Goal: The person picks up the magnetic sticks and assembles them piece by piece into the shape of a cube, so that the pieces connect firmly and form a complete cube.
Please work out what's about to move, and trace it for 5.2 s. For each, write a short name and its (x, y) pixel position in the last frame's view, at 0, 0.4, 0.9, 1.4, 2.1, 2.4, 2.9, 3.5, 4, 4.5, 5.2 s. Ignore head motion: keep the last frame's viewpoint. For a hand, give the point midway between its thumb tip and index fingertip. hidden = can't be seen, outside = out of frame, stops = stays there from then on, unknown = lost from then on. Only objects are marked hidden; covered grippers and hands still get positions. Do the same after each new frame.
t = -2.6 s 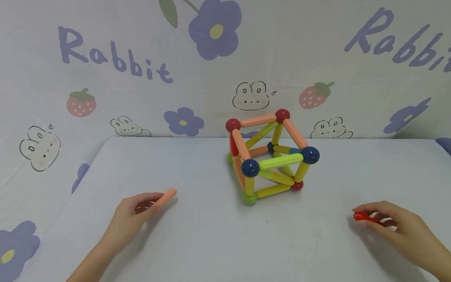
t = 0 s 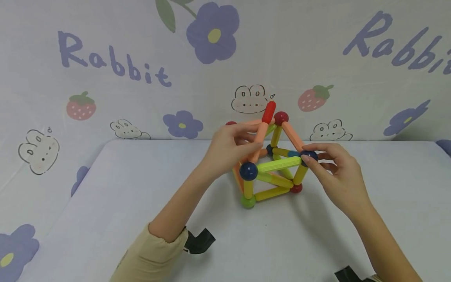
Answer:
peach magnetic stick: (259, 137) (264, 142) (263, 147) (262, 148) (261, 148) (260, 149) stops
short red magnetic stick: (268, 112) (276, 123) (279, 119) (276, 122) (275, 122) (277, 123) (277, 123) (275, 125) (275, 126) (275, 124) (280, 115)
left hand: (263, 136) (266, 143) (278, 124) (275, 130) (269, 131) (270, 131) (271, 130) (271, 133) stops

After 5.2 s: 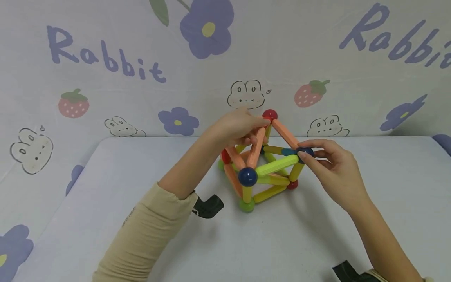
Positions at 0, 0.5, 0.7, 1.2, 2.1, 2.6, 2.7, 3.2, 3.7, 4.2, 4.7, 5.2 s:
peach magnetic stick: (256, 148) (260, 143) (259, 140) (254, 147) (221, 137) (233, 130) (232, 131) (261, 189) (261, 189) (261, 189) hidden hidden
short red magnetic stick: (276, 111) (280, 103) (277, 97) (263, 109) (191, 94) (233, 97) (232, 96) (243, 109) (279, 146) (283, 148) (279, 150) (280, 152)
left hand: (268, 130) (277, 121) (275, 118) (263, 126) (212, 105) (239, 109) (240, 108) (245, 119) (273, 148) (277, 150) (270, 160) (261, 165)

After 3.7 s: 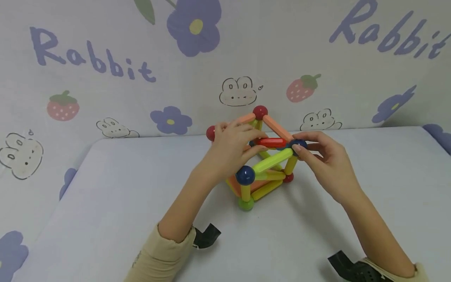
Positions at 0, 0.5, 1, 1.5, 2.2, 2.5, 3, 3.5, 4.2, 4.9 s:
peach magnetic stick: (255, 186) (255, 186) hidden hidden (259, 171) (247, 146) (241, 138) stops
left hand: (266, 144) (270, 147) (264, 157) (255, 162) (260, 179) (254, 154) (249, 143) (251, 145) (247, 144) (247, 143)
right hand: (291, 142) (290, 143) (287, 144) (287, 145) (287, 145) (288, 144) (287, 145) (287, 145) (267, 150) (265, 147)

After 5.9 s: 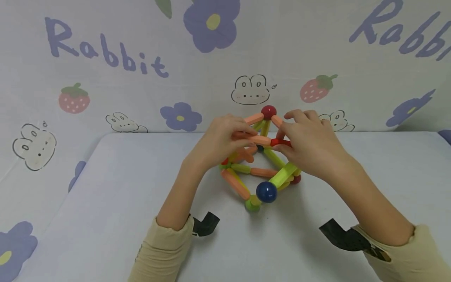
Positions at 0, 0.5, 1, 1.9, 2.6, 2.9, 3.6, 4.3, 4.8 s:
peach magnetic stick: (254, 139) (253, 132) (211, 110) (237, 126) (250, 137) stops
left hand: (257, 141) (256, 133) (221, 112) (243, 126) (238, 136) (238, 138) (249, 163) (244, 156) (244, 156)
right hand: (277, 147) (276, 148) (276, 148) (277, 147) (277, 147) (276, 148) (290, 147) (296, 149) (268, 172)

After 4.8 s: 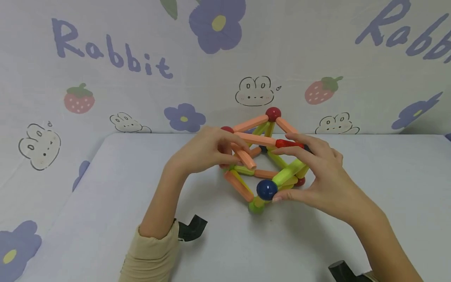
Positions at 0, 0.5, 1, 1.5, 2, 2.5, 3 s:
left hand: (248, 158) (250, 159) (243, 155) (228, 165) (238, 159) (241, 162) (242, 164)
right hand: (273, 174) (271, 170) (272, 166) (272, 166) (273, 165) (274, 165) (278, 163)

